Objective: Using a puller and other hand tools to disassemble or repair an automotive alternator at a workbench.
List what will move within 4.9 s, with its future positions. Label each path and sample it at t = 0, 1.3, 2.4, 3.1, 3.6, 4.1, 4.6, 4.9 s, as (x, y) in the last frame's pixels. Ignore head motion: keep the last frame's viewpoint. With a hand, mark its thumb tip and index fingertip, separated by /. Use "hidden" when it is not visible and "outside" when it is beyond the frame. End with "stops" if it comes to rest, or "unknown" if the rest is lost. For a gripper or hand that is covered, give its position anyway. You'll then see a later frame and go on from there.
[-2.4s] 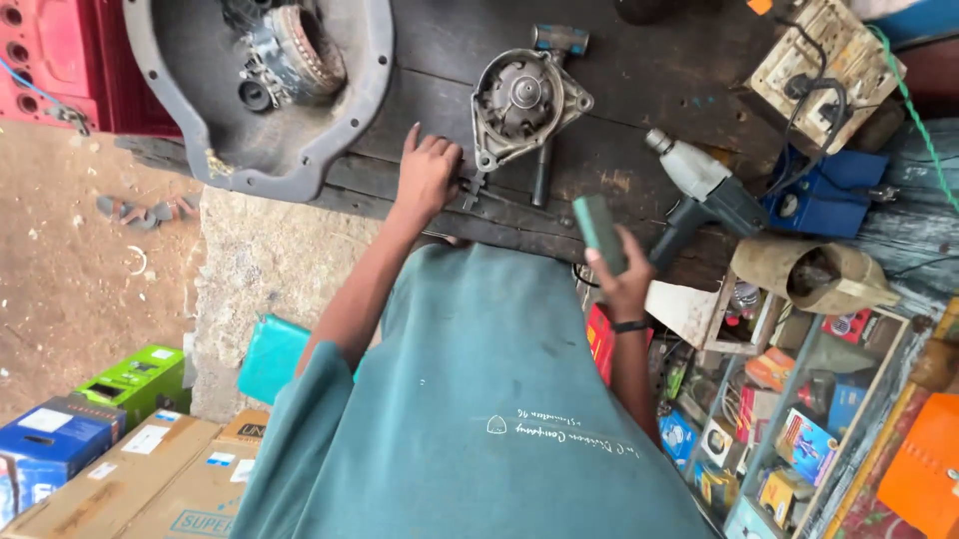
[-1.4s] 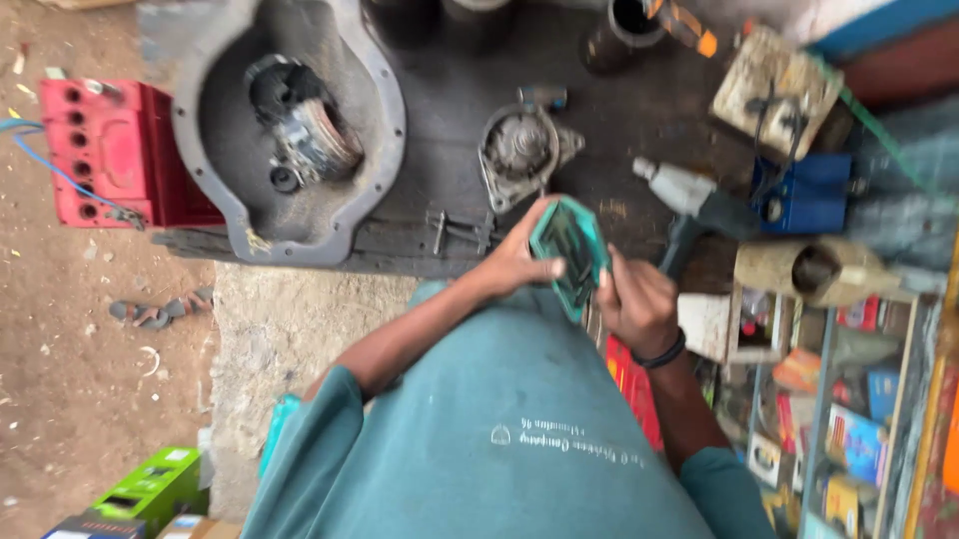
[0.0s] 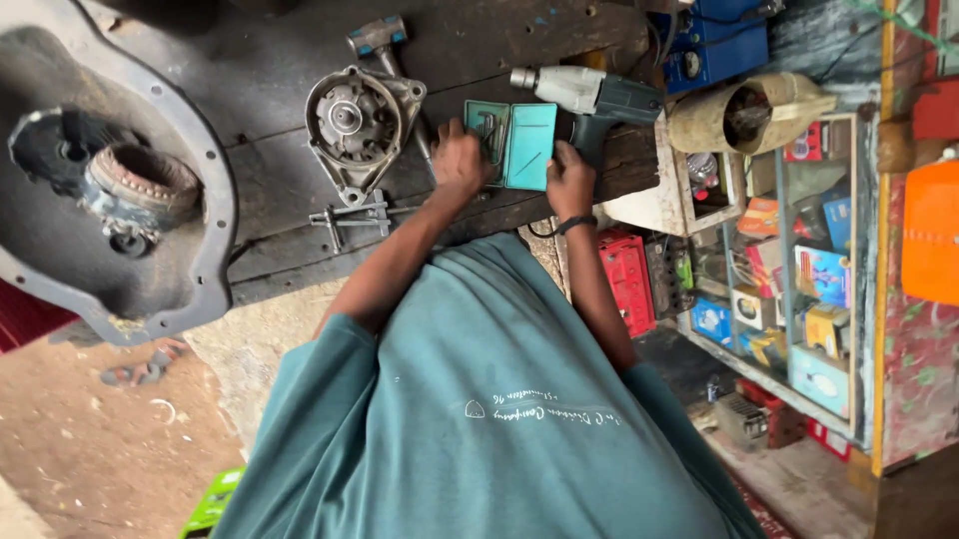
teal hex key case: (509, 145) (439, 168) (439, 168) (439, 168) (439, 168) (439, 168) (439, 168) (447, 171)
metal bearing puller: (357, 222) (382, 253) (277, 234) (289, 199) (282, 202) (317, 203) (286, 188) (276, 184)
smaller hex key: hidden (435, 319) (358, 340) (340, 336) (457, 260) (438, 139) hidden hidden
left hand: (483, 159)/(476, 144) (378, 277)/(366, 243) (310, 253)/(231, 229) (322, 217)/(245, 205) (307, 199)/(214, 180) (352, 207)/(297, 182) (317, 188)/(273, 171) (302, 187)/(263, 171)
right hand: (549, 157)/(552, 144) (445, 326)/(439, 321) (372, 349)/(369, 337) (379, 336)/(361, 324) (460, 272)/(453, 259) (443, 156)/(443, 150) (454, 148)/(457, 144) (453, 148)/(459, 146)

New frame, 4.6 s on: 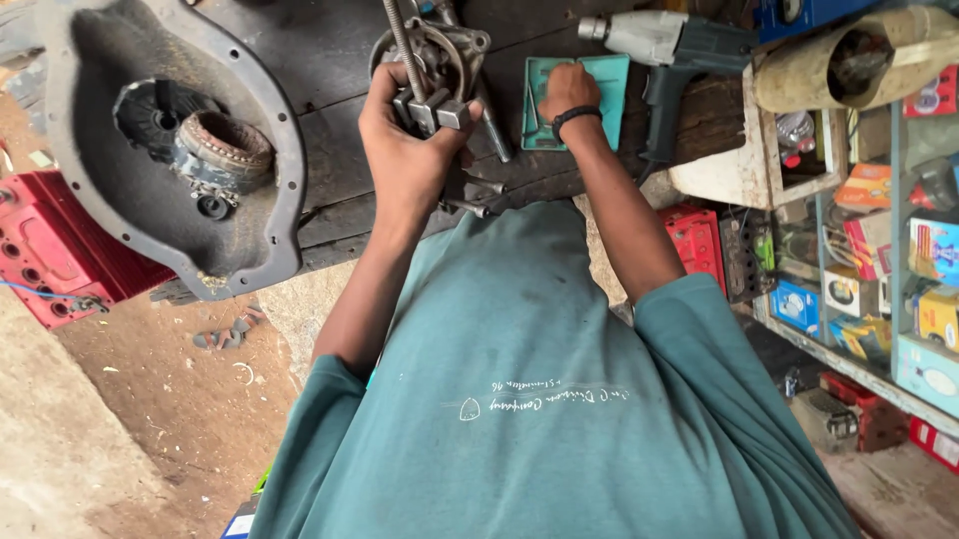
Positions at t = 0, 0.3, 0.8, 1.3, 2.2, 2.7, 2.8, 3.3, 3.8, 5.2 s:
metal bearing puller: (432, 114) (419, 110) (411, 110) (396, 104) (370, 78) (373, 84) (375, 88) (387, 122) (410, 92) (387, 41)
larger hex key: hidden hidden hidden (565, 77) (497, 156) (511, 170) (517, 166) (530, 177) (493, 202) (516, 129)
left hand: (478, 105)/(437, 86) (463, 104)/(425, 87) (456, 100)/(416, 86) (443, 94)/(405, 78) (404, 66)/(366, 55) (407, 75)/(356, 63) (408, 80)/(357, 66) (432, 101)/(362, 99) (452, 75)/(412, 70) (440, 9)/(369, 17)
right hand: (557, 96)/(560, 92) (558, 96)/(564, 94) (554, 93)/(565, 86) (563, 91)/(575, 87) (498, 161)/(503, 145) (505, 185)/(503, 164) (513, 177)/(506, 156) (527, 189)/(511, 187) (484, 191)/(511, 187) (510, 159)/(500, 151)

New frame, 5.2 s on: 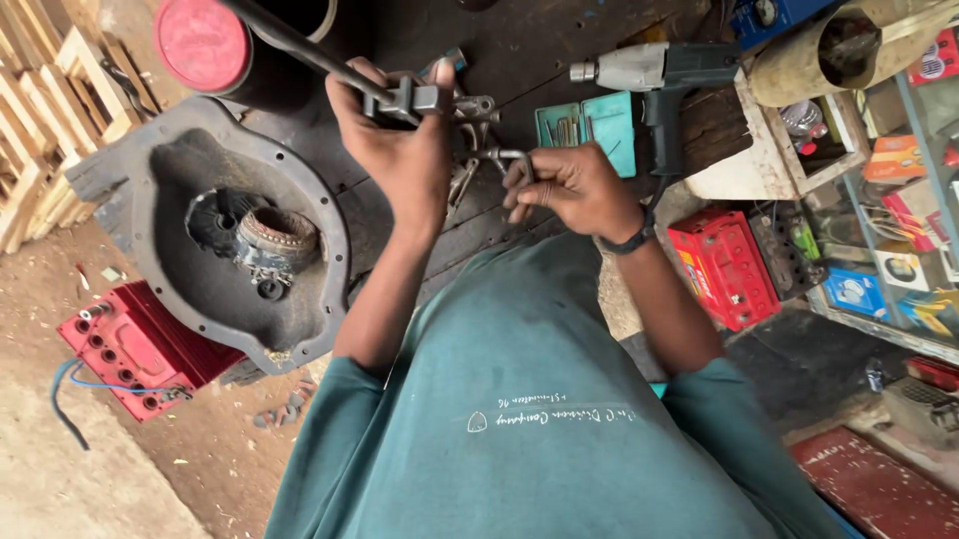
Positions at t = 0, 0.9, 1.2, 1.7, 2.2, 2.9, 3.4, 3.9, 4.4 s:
metal bearing puller: (405, 102) (476, 110) (428, 131) (462, 135) (441, 106) (424, 151) (385, 148) (396, 162) (423, 161)
larger hex key: (523, 159) (512, 136) (508, 129) (513, 113) (527, 109) (538, 106) (520, 200) (508, 205) (502, 212)
left hand: (444, 69)/(388, 86) (506, 92)/(451, 96) (457, 91)/(395, 110) (469, 138)/(466, 105) (481, 79)/(439, 91) (462, 126)/(415, 137) (421, 118)/(378, 138) (427, 127)/(386, 152) (458, 132)/(407, 138)
right hand: (522, 185)/(512, 179) (543, 162)/(541, 158) (505, 156)/(494, 168) (531, 118)/(529, 109) (572, 103)/(569, 99) (547, 111)/(550, 103) (539, 179)/(533, 175) (508, 201)/(500, 194) (510, 216)/(500, 209)

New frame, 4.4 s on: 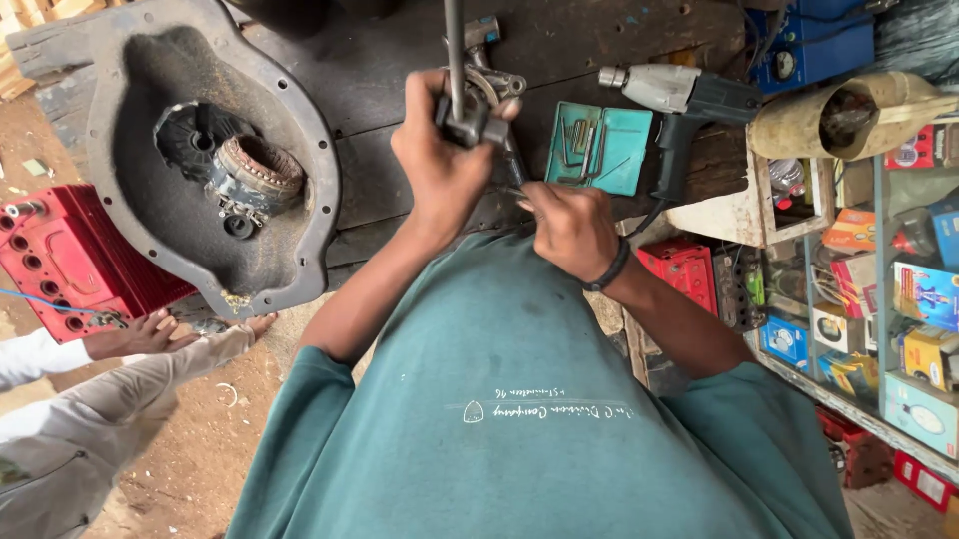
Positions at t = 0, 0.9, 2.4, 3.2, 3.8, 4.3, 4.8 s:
metal bearing puller: (468, 123) (490, 141) (488, 123) (568, 59) hidden hidden hidden
larger hex key: (526, 196) (546, 210) (556, 197) (609, 166) (699, 158) (685, 152) (661, 146)
left hand: (512, 101)/(457, 94) (505, 137)/(475, 105) (516, 103)/(474, 83) (586, 57)/(547, 36) (562, 55)/(519, 58) (514, 138)/(479, 144) (553, 56)/(507, 60)
right hand: (532, 203)/(525, 193) (554, 215)/(533, 237) (565, 213)/(530, 209) (647, 185)/(628, 167) (737, 167)/(669, 133) (703, 142)/(689, 168) (662, 148)/(661, 140)

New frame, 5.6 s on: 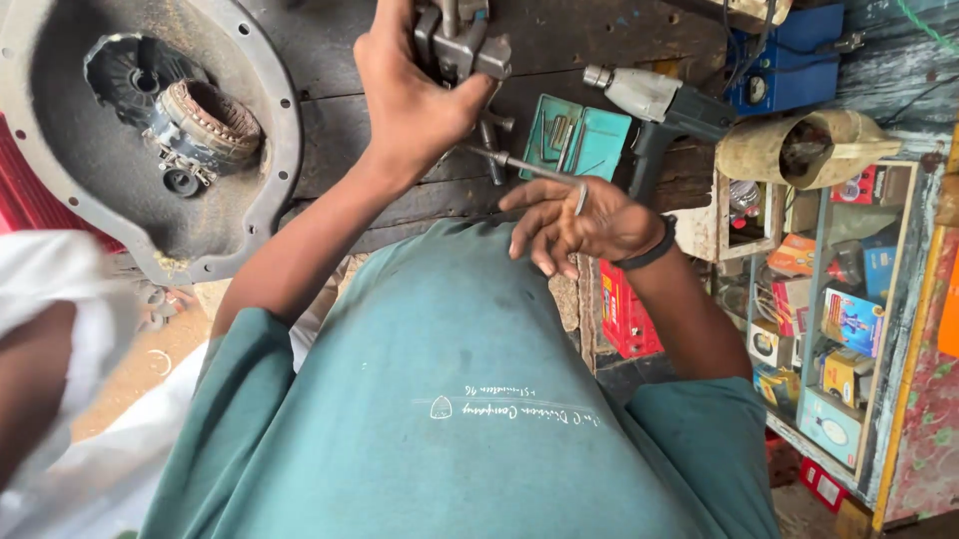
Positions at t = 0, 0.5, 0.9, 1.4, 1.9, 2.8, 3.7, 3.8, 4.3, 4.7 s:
metal bearing puller: (462, 49) (463, 61) (444, 40) (520, 183) (551, 236) (486, 78) (500, 87) (486, 75) (457, 77) (483, 111)
larger hex key: (554, 177) (528, 179) (520, 162) (542, 267) (505, 348) (583, 203) (619, 168) (624, 164) (542, 238) (510, 201)
left hand: (489, 45)/(442, 8) (486, 47)/(447, 13) (480, 38)/(432, 8) (577, 166)/(559, 132) (567, 258)/(579, 211) (539, 47)/(476, 39) (545, 94)/(509, 53) (533, 86)/(496, 52) (504, 73)/(460, 55) (528, 97)/(472, 80)
right hand: (572, 222)/(510, 199) (525, 208)/(519, 209) (565, 144)/(558, 135) (595, 255)/(583, 220) (535, 437)/(502, 377) (619, 231)/(598, 149) (630, 184)/(629, 171) (626, 157)/(623, 151) (571, 247)/(539, 237) (534, 208)/(512, 220)

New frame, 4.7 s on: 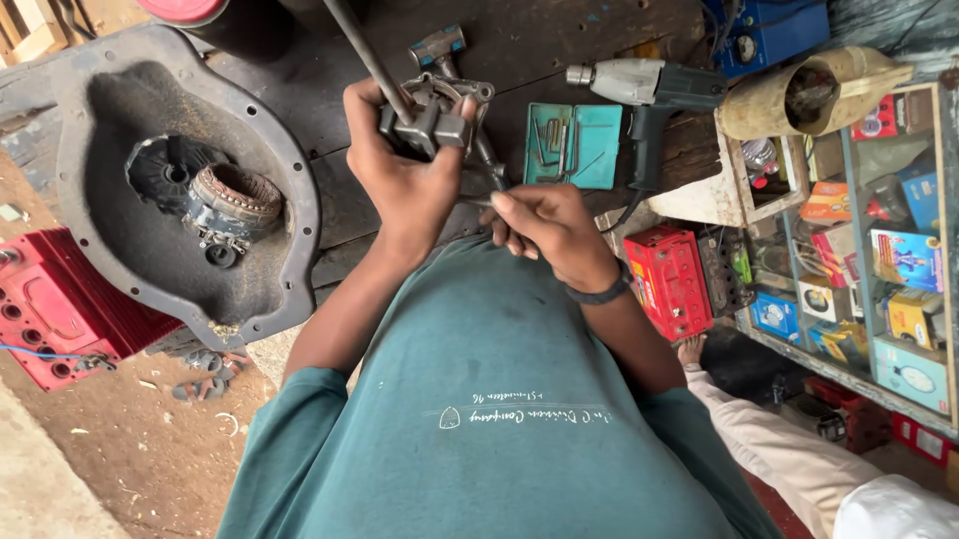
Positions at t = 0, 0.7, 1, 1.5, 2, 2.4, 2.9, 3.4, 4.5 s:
metal bearing puller: (424, 124) (458, 122) (482, 115) (483, 134) (491, 137) (488, 142) (487, 154) (497, 165) (517, 246)
larger hex key: (482, 202) (488, 221) (516, 211) (572, 182) (562, 221) (594, 219) (579, 221) (561, 240) (567, 308)
left hand: (465, 100)/(406, 98) (501, 127)/(458, 93) (497, 130)/(473, 75) (491, 162)/(481, 100) (492, 165)/(483, 107) (493, 170)/(480, 110) (492, 180)/(477, 124) (499, 193)/(478, 131) (571, 204)/(567, 204)
right hand: (506, 204)/(490, 220) (504, 215)/(506, 199) (528, 219)/(513, 200) (577, 223)/(567, 196) (595, 220)/(572, 215) (621, 223)/(601, 216) (610, 220)/(590, 216) (562, 250)/(552, 259) (598, 304)/(586, 289)

